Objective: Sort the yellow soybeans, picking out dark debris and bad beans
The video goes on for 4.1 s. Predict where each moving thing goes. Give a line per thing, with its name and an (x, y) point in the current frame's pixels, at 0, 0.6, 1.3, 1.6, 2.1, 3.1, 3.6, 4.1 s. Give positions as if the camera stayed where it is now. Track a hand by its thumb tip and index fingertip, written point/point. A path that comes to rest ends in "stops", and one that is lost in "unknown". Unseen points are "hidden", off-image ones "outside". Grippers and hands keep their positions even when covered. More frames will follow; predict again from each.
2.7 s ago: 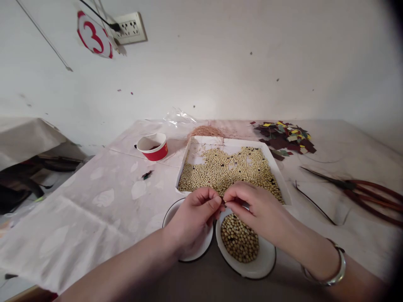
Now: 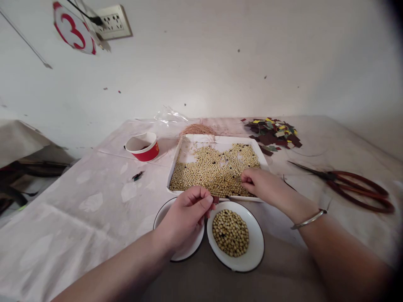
right hand: (245, 184)/(245, 186) (246, 186)/(245, 191) (243, 182)/(244, 186) (224, 207)/(225, 214) (221, 203)/(224, 210) (241, 190)/(239, 194) (244, 188)/(243, 192) (224, 207)/(226, 213)

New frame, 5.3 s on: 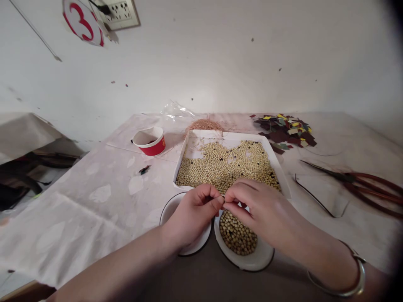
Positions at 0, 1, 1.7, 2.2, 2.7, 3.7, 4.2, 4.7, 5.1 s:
right hand: (229, 201)/(232, 208) (243, 190)/(244, 194) (255, 184)/(256, 186) (254, 188)/(253, 190) (249, 188)/(246, 188) (231, 202)/(226, 202) (225, 198)/(221, 195) (225, 202)/(233, 205) (224, 196)/(234, 206)

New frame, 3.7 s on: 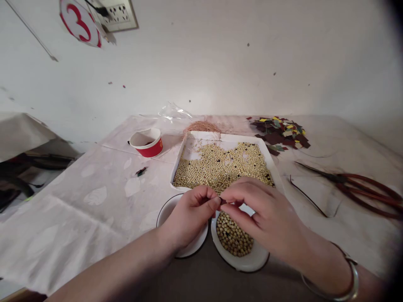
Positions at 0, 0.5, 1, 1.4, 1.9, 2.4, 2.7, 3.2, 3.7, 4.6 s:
right hand: (227, 203)/(222, 203) (222, 200)/(218, 196) (222, 204)/(229, 206) (221, 198)/(230, 208) (220, 203)/(233, 208) (223, 207)/(230, 208) (224, 207)/(229, 209) (225, 214)/(227, 211) (248, 187)/(246, 187) (225, 206)/(228, 212)

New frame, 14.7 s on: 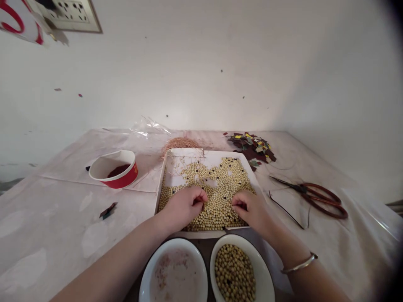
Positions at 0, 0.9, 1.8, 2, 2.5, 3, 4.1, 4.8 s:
small dark red sandpaper piece: hidden (225, 223) (219, 222) (220, 223) (215, 216) (213, 212) (221, 221) (224, 224)
left hand: (200, 204)/(207, 204) (223, 224)/(225, 223) (220, 219)/(220, 221) (220, 220)/(220, 222) (214, 211)/(217, 213) (214, 208)/(216, 206) (221, 218)/(225, 218) (225, 223)/(228, 223)
right hand: (236, 205)/(233, 205) (232, 229)/(228, 238) (230, 226)/(229, 236) (230, 227)/(229, 234) (220, 250)/(220, 255) (234, 210)/(231, 210) (235, 227)/(233, 231) (232, 230)/(228, 231)

